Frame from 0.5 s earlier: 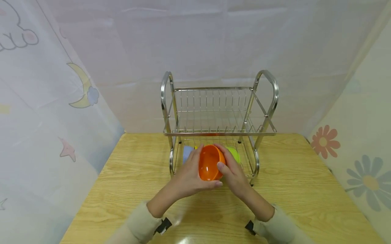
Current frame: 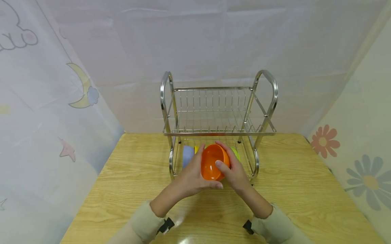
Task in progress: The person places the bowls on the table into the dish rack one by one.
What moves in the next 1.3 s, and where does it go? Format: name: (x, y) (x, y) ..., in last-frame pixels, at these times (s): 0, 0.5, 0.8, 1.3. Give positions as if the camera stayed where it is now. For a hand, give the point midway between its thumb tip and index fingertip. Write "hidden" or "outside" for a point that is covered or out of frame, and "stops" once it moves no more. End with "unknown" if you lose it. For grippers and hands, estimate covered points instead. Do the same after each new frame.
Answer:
orange plastic bowl: (215, 162) (218, 163) (221, 163) (236, 157)
right hand: (220, 152) (221, 153) (226, 152) (237, 148)

